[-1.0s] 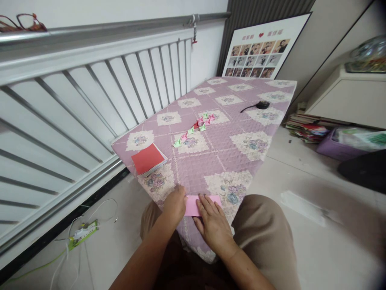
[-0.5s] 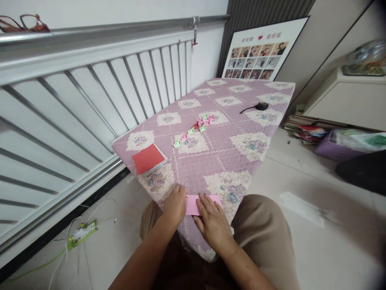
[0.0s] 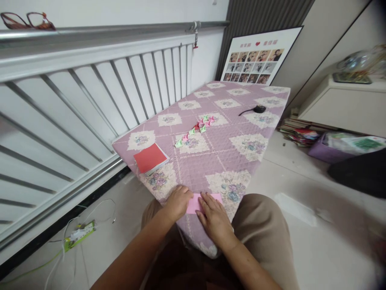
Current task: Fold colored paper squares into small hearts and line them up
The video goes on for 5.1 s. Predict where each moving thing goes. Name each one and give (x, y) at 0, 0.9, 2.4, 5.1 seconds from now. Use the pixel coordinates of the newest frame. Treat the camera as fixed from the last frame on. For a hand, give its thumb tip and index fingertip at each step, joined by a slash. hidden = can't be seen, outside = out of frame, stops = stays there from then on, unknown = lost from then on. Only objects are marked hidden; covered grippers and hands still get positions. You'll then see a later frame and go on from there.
left hand: (190, 198)/(191, 199) (191, 212)/(193, 198) (191, 215)/(194, 207) (193, 215)/(195, 213)
right hand: (199, 210)/(198, 198) (197, 211)/(198, 198) (201, 216)/(197, 209) (191, 233)/(186, 233)

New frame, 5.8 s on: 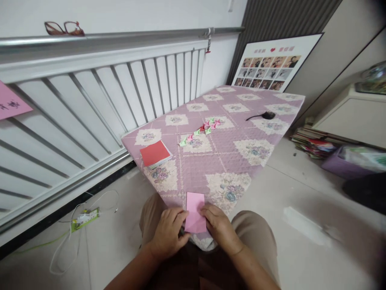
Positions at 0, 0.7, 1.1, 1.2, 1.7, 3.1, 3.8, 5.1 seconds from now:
pink origami paper: (195, 213) (195, 206) (195, 205) (195, 205) (195, 205) (194, 206) (198, 203) (189, 210)
left hand: (187, 231)/(189, 214) (186, 213)/(186, 217) (187, 211)/(185, 216) (187, 211)/(184, 216) (186, 210)/(184, 215) (190, 235)/(192, 215) (182, 214)/(184, 201) (185, 218)/(189, 219)
right hand: (206, 215)/(198, 214) (202, 211)/(203, 214) (201, 206)/(207, 214) (201, 205)/(207, 214) (201, 205)/(207, 214) (202, 208)/(203, 197) (205, 211)/(205, 215) (204, 219)/(198, 214)

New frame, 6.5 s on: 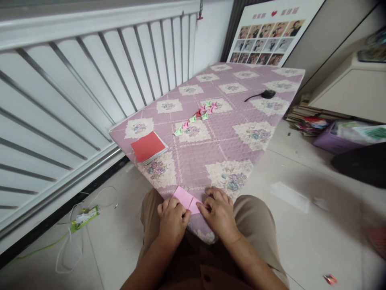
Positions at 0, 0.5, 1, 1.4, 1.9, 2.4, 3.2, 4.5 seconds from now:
pink origami paper: (188, 201) (188, 201) (190, 202) (190, 202) (185, 202) (184, 201) (184, 191) (195, 197)
left hand: (187, 210)/(183, 216) (187, 210)/(183, 215) (191, 214)/(197, 211) (185, 220)/(191, 212) (171, 210)/(181, 203) (172, 206)/(179, 201) (175, 193)/(182, 192) (186, 197)/(185, 198)
right hand: (200, 202)/(207, 209) (201, 203)/(207, 209) (210, 202)/(207, 200) (197, 227)/(193, 213) (191, 215)/(192, 209) (189, 213)/(190, 210) (189, 203)/(191, 203) (192, 219)/(193, 219)

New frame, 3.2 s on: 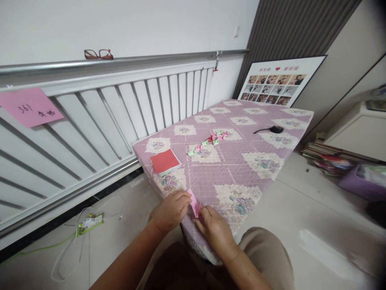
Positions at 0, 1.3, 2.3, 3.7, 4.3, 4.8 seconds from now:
pink origami paper: (194, 203) (203, 213) (194, 215) stops
left hand: (187, 203)/(193, 203) (194, 211)/(193, 213) (180, 233)/(192, 224) (183, 233)/(191, 225) (182, 232)/(191, 225) (187, 236)/(191, 226)
right hand: (198, 216)/(199, 216) (200, 230)/(200, 231) (205, 221)/(202, 220) (201, 213)/(208, 219) (210, 220)/(208, 207) (196, 240)/(196, 212)

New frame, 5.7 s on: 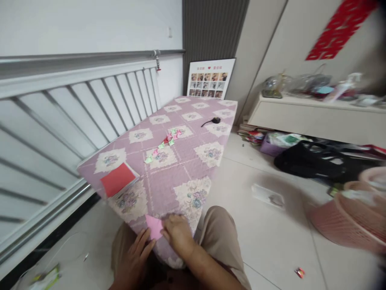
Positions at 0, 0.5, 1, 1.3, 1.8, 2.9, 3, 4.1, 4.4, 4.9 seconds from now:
pink origami paper: (155, 227) (155, 224) (154, 223) (154, 223) (150, 226) (131, 233) stops
left hand: (144, 252)/(154, 241) (151, 239)/(152, 240) (151, 235)/(148, 233) (152, 237)/(149, 232) (152, 234)/(155, 225) (145, 235)/(146, 248) (146, 236)/(147, 247) (144, 234)/(152, 235) (145, 234)/(152, 236) (145, 233)/(153, 233)
right hand: (162, 232)/(165, 228) (162, 223)/(161, 217) (162, 222)/(158, 215) (161, 220)/(159, 221) (154, 225)/(155, 228) (145, 227)/(139, 227) stops

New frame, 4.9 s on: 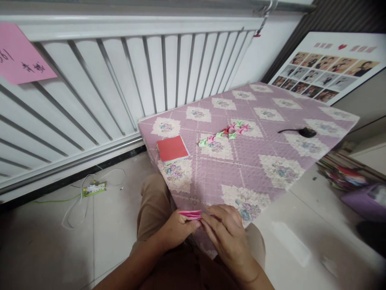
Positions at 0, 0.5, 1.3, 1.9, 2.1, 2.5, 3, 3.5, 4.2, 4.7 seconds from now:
left hand: (202, 221)/(207, 225) (202, 222)/(204, 228) (202, 223)/(203, 231) (201, 223)/(198, 233) (201, 223)/(203, 230) (201, 222)/(206, 228) (201, 220)/(209, 220) (201, 221)/(210, 219) (201, 221)/(206, 227) (202, 223)/(204, 235)

